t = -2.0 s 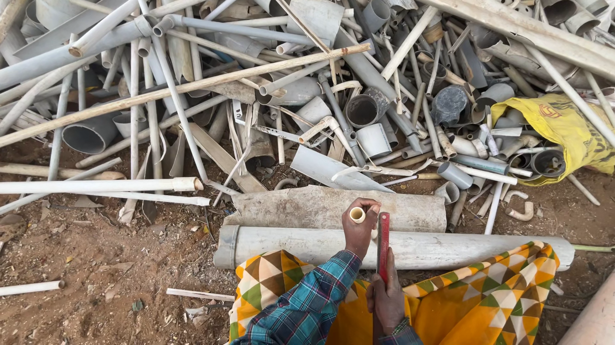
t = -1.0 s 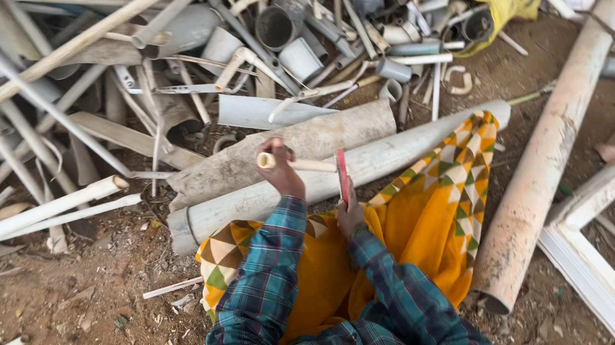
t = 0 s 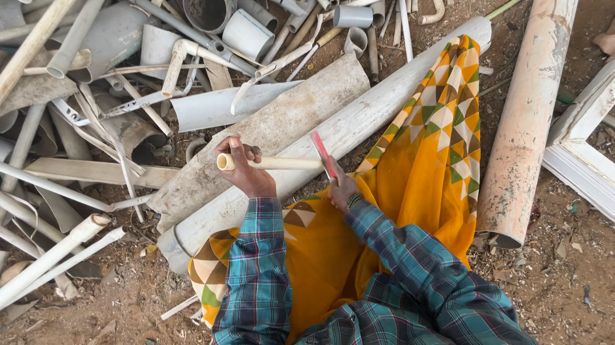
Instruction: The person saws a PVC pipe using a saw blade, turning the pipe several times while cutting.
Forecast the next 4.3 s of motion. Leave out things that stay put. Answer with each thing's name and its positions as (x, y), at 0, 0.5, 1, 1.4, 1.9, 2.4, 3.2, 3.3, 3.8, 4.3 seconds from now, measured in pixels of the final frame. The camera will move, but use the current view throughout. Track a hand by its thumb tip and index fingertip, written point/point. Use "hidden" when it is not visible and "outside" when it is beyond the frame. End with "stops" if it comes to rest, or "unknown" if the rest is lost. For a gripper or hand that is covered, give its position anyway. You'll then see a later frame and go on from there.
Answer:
short cream PVC pipe: (274, 163) (337, 121) (320, 137) (282, 153) (280, 155) (273, 155) (274, 152) (274, 151) (280, 153) (281, 153)
red saw blade: (326, 160) (338, 150) (332, 156) (334, 157) (297, 159) (306, 160) (289, 162) (317, 153) (324, 145) (318, 143)
left hand: (234, 142)/(237, 143) (266, 132)/(265, 114) (276, 144)/(261, 116) (238, 139)/(244, 139) (244, 141)/(249, 143) (229, 148)/(233, 148) (247, 148)/(247, 144) (243, 147)/(242, 143) (253, 154)/(250, 150) (260, 155)/(255, 151)
right hand: (332, 181)/(332, 156) (323, 137)/(348, 108) (342, 124)/(332, 120) (333, 170)/(339, 144) (311, 180)/(312, 153) (313, 181)/(314, 154) (305, 184)/(305, 153) (320, 167)/(322, 142) (326, 157)/(322, 137) (324, 155)/(313, 135)

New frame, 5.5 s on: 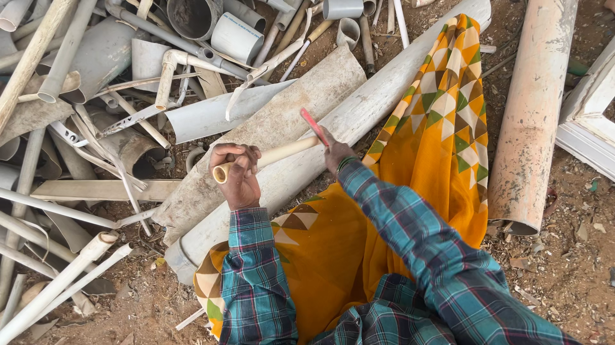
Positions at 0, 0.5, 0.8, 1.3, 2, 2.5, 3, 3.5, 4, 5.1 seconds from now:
red saw blade: (319, 132) (323, 134) (304, 136) (319, 132) (278, 145) (287, 139) (310, 131) (324, 132) (316, 136) (273, 139)
left hand: (244, 157)/(240, 153) (243, 155)/(240, 151) (245, 158)/(242, 153) (251, 160)/(248, 154) (254, 160)/(251, 154) (249, 162)/(246, 156) (245, 158)/(244, 153) (244, 156)/(241, 151) (250, 159)/(248, 154) (261, 159)/(260, 152)
right hand: (324, 146)/(325, 121) (328, 148)/(317, 125) (313, 152)/(311, 128) (327, 146)/(308, 121) (303, 167)/(287, 139) (307, 156)/(296, 133) (317, 144)/(311, 128) (326, 142)/(317, 121) (329, 150)/(311, 128) (292, 158)/(278, 128)

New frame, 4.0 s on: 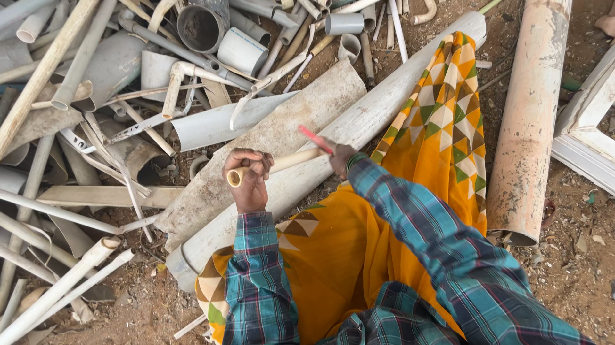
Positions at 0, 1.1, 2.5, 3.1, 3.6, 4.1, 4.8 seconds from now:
red saw blade: (320, 143) (279, 144) (309, 139) (335, 141) (323, 142) (310, 140) (330, 136)
left hand: (257, 162)/(255, 157) (267, 162)/(266, 156) (269, 160)/(267, 154) (249, 148)/(246, 143) (253, 147)/(252, 143) (255, 146)/(253, 143) (250, 145)/(249, 142)
right hand: (332, 157)/(315, 136) (297, 163)/(285, 134) (322, 158)/(318, 136) (333, 161)/(338, 132) (333, 162)/(325, 130) (321, 155)/(312, 131) (332, 153)/(338, 124)

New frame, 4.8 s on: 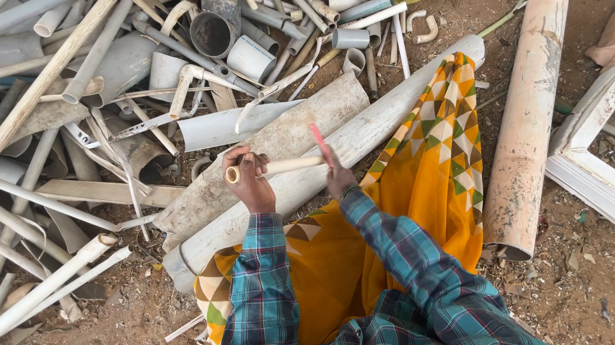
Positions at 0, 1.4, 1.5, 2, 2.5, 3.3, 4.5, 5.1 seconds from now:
short cream PVC pipe: (279, 167) (289, 153) (295, 152) (268, 142) (273, 144) (278, 151) (279, 153) (278, 148)
red saw blade: (325, 150) (336, 140) (317, 138) (303, 132) (302, 131) (305, 139) (336, 142) (301, 136)
left hand: (251, 155)/(250, 152) (268, 135)/(269, 130) (282, 133)/(280, 127) (277, 127)/(275, 122) (280, 130)/(278, 122) (265, 127)/(262, 123) (253, 130)/(251, 130) (276, 133)/(274, 128)
right hand: (326, 167)/(332, 140) (335, 152)/(336, 129) (326, 157)/(324, 129) (316, 161)/(312, 129) (317, 159)/(313, 125) (319, 162)/(314, 129) (340, 157)/(340, 130) (317, 167)/(310, 132)

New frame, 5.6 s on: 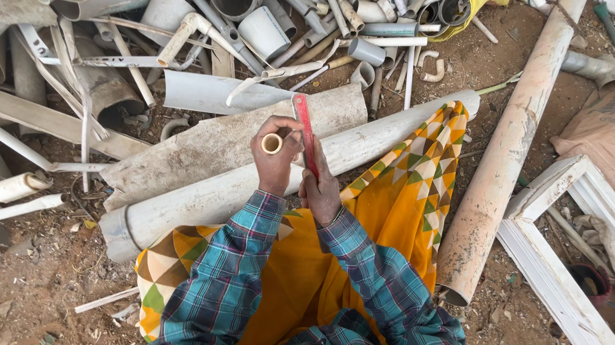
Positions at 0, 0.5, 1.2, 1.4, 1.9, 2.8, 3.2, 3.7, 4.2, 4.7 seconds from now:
short cream PVC pipe: (293, 155) (280, 153) (280, 157) (282, 157) (278, 156) (286, 159) (292, 161) (288, 161) (278, 158) (277, 159)
red saw blade: (308, 145) (307, 158) (319, 166) (306, 159) (313, 160) (311, 167) (308, 158) (309, 161) (315, 161) (331, 175)
left hand: (291, 136)/(295, 130) (255, 120)/(249, 119) (259, 120)/(254, 120) (261, 122)/(256, 120) (252, 122)/(250, 123) (267, 126)/(268, 126) (289, 138)/(291, 136) (275, 135)/(277, 134) (255, 121)/(254, 121) (252, 124)/(250, 123)
right hand: (310, 177)/(321, 145) (304, 178)/(315, 150) (317, 184)/(328, 156) (304, 182)/(316, 152) (309, 182)/(323, 154) (308, 186)/(321, 156) (308, 185)/(319, 152) (309, 182)/(316, 154) (311, 179)/(323, 155) (323, 185)/(335, 162)

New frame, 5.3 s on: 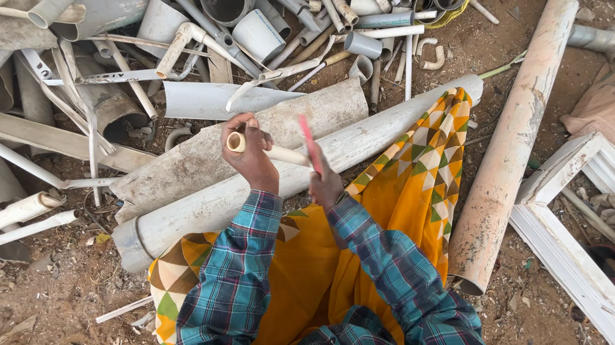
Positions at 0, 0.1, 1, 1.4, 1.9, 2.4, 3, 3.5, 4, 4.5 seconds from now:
short cream PVC pipe: (279, 153) (280, 154) (272, 150) (271, 150) (271, 149) (282, 150) (267, 147) (263, 148) (271, 146) (272, 145)
red saw blade: (313, 151) (288, 143) (284, 148) (286, 144) (279, 147) (288, 142) (317, 158) (318, 160) (326, 160) (320, 163)
left hand: (252, 119)/(251, 119) (264, 123)/(262, 122) (252, 121)/(250, 119) (244, 115)/(240, 114) (249, 117)/(247, 117) (265, 116)/(261, 115) (234, 111)/(230, 111) (226, 110)/(223, 113) (235, 111)/(231, 114) (242, 107)/(239, 106)
right hand: (317, 175)/(325, 144) (299, 176)/(305, 141) (296, 180)/(302, 147) (300, 173)/(302, 137) (290, 183)/(296, 148) (296, 181)/(307, 147) (313, 177)/(326, 150) (315, 174)/(326, 152) (324, 171)/(332, 151) (318, 178)/(326, 149)

